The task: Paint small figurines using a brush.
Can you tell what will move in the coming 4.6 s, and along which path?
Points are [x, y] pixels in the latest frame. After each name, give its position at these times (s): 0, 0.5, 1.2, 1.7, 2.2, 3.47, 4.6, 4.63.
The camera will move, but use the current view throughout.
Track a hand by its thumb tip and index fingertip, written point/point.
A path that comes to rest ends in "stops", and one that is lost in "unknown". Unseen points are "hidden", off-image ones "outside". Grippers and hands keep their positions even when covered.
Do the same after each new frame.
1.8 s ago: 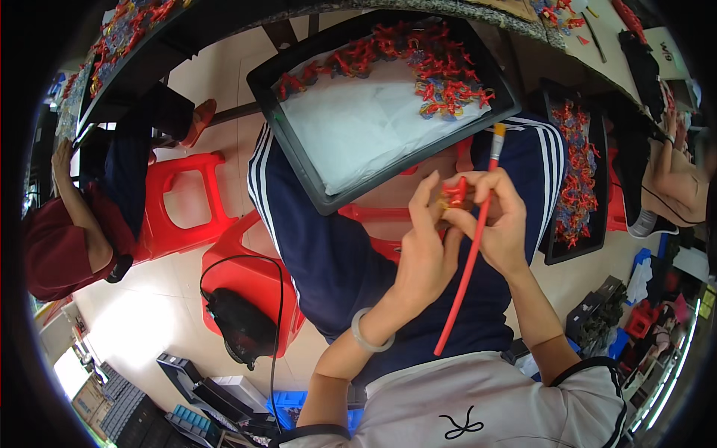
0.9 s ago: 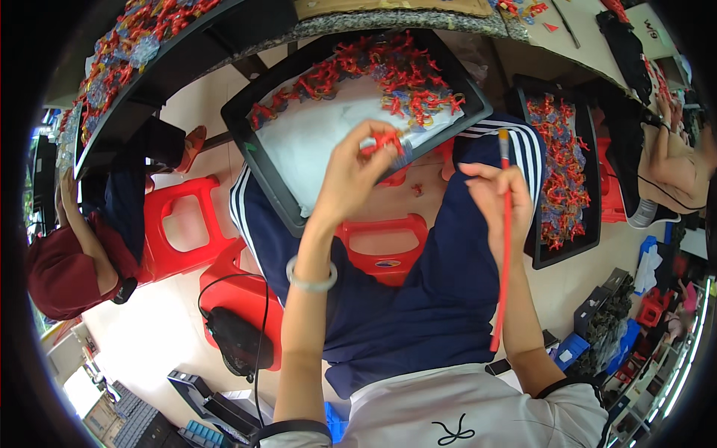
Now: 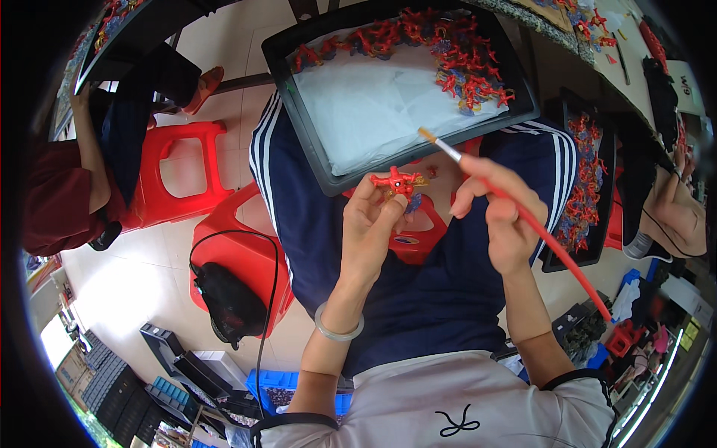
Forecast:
red-handled paintbrush: [529, 218] [534, 249] [557, 237] [500, 233] [507, 226] [620, 285] [503, 196] [504, 198]
red figurine with blue base: [402, 186] [412, 190] [419, 200] [429, 200] [429, 199] hidden hidden hidden
red figurine with blue base: hidden hidden hidden hidden hidden [452, 82] [422, 193] [423, 196]
left hand: [402, 195]/[402, 178] [431, 214]/[419, 173] [440, 221]/[423, 191] [430, 223]/[416, 185] [438, 217]/[424, 172] [440, 103]/[442, 82] [424, 209]/[407, 166] [425, 212]/[408, 168]
right hand: [504, 203]/[463, 161] [468, 224]/[453, 196] [467, 218]/[461, 208] [442, 189]/[458, 187] [452, 191]/[473, 187] [632, 235]/[634, 239] [435, 173]/[449, 168] [436, 174]/[450, 168]

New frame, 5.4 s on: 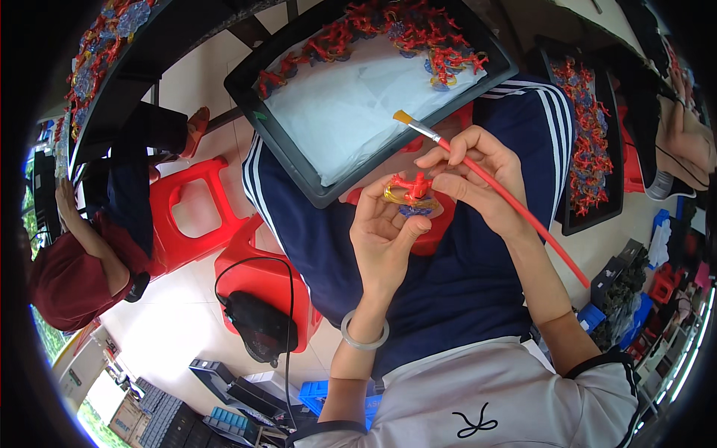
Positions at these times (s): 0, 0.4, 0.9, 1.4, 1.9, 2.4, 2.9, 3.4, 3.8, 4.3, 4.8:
red-handled paintbrush: [500, 190] [541, 168] [548, 158] [550, 148] [550, 133] [545, 138] [560, 169] [540, 180] [491, 197] [491, 204] [478, 236]
red figurine with blue base: [414, 195] [402, 195] [399, 199] [409, 201] [411, 202] [414, 207] [419, 206] [405, 207] [405, 200] [407, 209] [410, 221]
left hand: [433, 221]/[396, 174] [430, 221]/[390, 178] [425, 227]/[386, 182] [428, 227]/[397, 187] [402, 219]/[408, 193] [436, 232]/[403, 190] [442, 231]/[410, 191] [393, 227]/[403, 190] [374, 216]/[403, 176] [387, 213]/[421, 185] [370, 210]/[416, 196]
right hand: [442, 173]/[454, 162] [483, 189]/[464, 177] [449, 201]/[447, 198] [448, 194]/[445, 196] [451, 191]/[448, 192] [459, 194]/[453, 195] [450, 181]/[449, 179] [472, 189]/[461, 191] [436, 185]/[424, 163] [421, 196]/[428, 186] [421, 222]/[432, 215]

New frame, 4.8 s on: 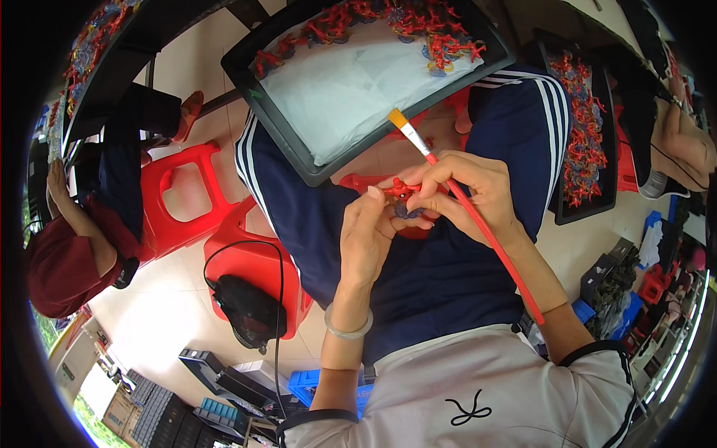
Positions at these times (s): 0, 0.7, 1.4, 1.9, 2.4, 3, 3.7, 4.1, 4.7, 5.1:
red-handled paintbrush: [473, 213] [497, 190] [509, 198] [538, 176] [545, 223] [561, 190] [563, 177] [560, 191] [568, 156] [497, 219]
red figurine with blue base: [404, 197] [416, 200] [418, 183] [412, 182] [406, 184] [406, 185] [412, 190] [405, 180] [407, 189] [406, 182]
left hand: [364, 184]/[411, 173] [380, 188]/[422, 191] [419, 204]/[408, 164] [422, 205]/[403, 162] [418, 203]/[396, 158] [416, 206]/[399, 160] [417, 212]/[404, 167] [399, 199]/[405, 169] [384, 193]/[403, 175] [386, 189]/[408, 174]
right hand: [416, 198]/[427, 191] [429, 185]/[462, 178] [437, 164]/[466, 166] [498, 143]/[472, 126] [452, 213]/[451, 196] [453, 205]/[454, 190] [461, 207]/[452, 198] [464, 190]/[461, 188] [468, 157]/[459, 159] [450, 162]/[449, 156]

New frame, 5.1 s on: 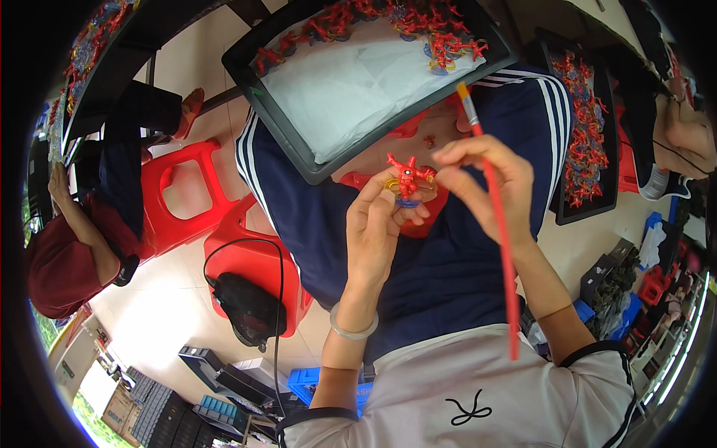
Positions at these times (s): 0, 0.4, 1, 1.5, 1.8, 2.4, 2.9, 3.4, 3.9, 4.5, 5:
red-handled paintbrush: [500, 218] [472, 221] [489, 214] [495, 210] [501, 209] [500, 207] [496, 206] [572, 222] [578, 203] [578, 180] [576, 169]
red figurine with blue base: [408, 180] [415, 201] [415, 209] [421, 201] [426, 200] [424, 187] [424, 186] [409, 186] [410, 194] [416, 196] [420, 203]
left hand: [388, 187]/[410, 172] [394, 184]/[413, 188] [355, 195]/[415, 184] [388, 195]/[411, 165] [380, 185]/[422, 172] [435, 209]/[406, 160] [453, 221]/[397, 157] [446, 215]/[387, 163] [446, 223]/[393, 167] [453, 242]/[395, 158] [452, 241]/[404, 161]
right hand: [452, 161]/[452, 155] [431, 197]/[451, 199] [437, 206]/[474, 215] [450, 189]/[481, 202] [448, 183]/[482, 193] [448, 181]/[484, 185] [446, 180]/[481, 183] [501, 238]/[466, 208] [473, 220]/[471, 203] [486, 184]/[476, 186] [483, 173]/[476, 177]

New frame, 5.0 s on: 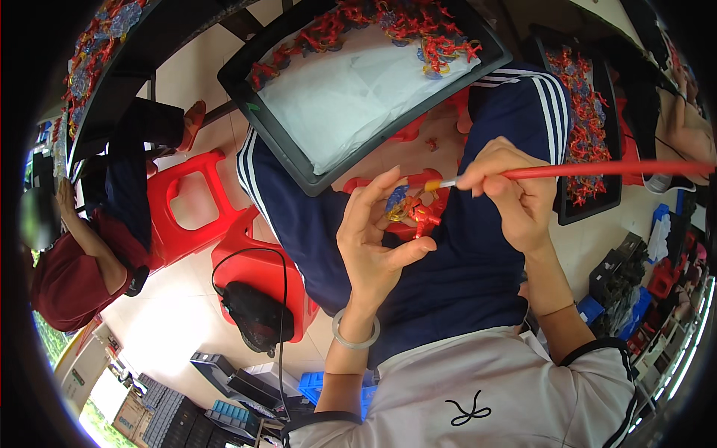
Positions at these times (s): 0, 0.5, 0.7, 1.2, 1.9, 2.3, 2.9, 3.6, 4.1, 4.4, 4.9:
red-handled paintbrush: [569, 170] [583, 161] [580, 162] [567, 158] [620, 52] [517, 54] [450, 49] [419, 81] [403, 65] [429, 58] [409, 101]
red figurine with blue base: [411, 209] [409, 202] [394, 189] hidden hidden hidden hidden hidden hidden hidden hidden
red figurine with blue base: hidden hidden hidden hidden hidden hidden hidden [334, 93] [331, 117] [341, 112] [349, 133]
left hand: [443, 247]/[395, 169] [441, 233]/[392, 166] [417, 204]/[373, 156] unknown
right hand: [472, 178]/[466, 182] [488, 183]/[477, 188] [512, 137]/[502, 139] [554, 107]/[545, 97] outside/[541, 12] [417, 23]/[453, 44] [378, 45]/[407, 56] [366, 61]/[374, 58] [365, 54]/[371, 65] [386, 53]/[379, 55] [360, 116]/[368, 99]

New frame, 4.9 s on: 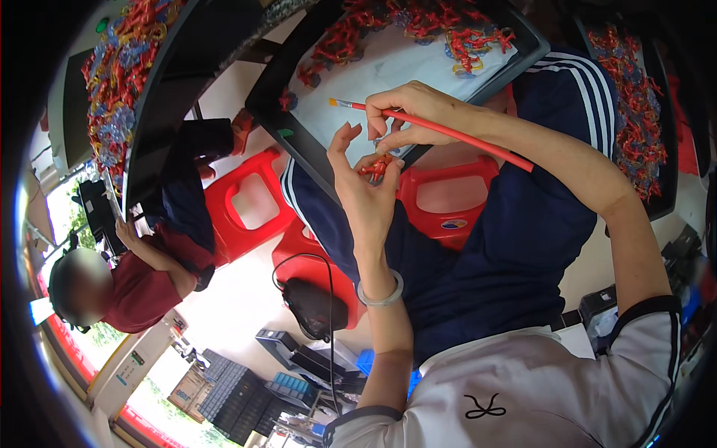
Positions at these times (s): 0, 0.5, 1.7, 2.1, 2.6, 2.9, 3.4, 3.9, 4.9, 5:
red-handled paintbrush: [435, 127] [439, 127] [419, 72] [423, 77] [435, 78] [440, 75] [430, 56] [436, 46] [441, 118] [439, 120]
red figurine with blue base: [378, 167] [350, 153] [403, 169] [405, 168] [405, 169] [410, 171] [409, 172] [400, 172] [377, 175] [376, 176]
left hand: [396, 160]/[349, 129] [366, 159]/[340, 144] [407, 179]/[407, 162] [406, 182]/[403, 160] [413, 188]/[399, 159] [414, 187]/[409, 160] [401, 190]/[414, 162] [407, 188]/[397, 163] [394, 196]/[364, 156] [393, 195]/[364, 156]
right hand: [386, 148]/[391, 131] [373, 143]/[387, 128] [406, 95]/[414, 114] [418, 110]/[426, 131] [434, 114]/[434, 134] [438, 110]/[437, 136] [419, 67]/[419, 90] [412, 95]/[414, 108] [402, 154]/[398, 144] [398, 152]/[387, 147]

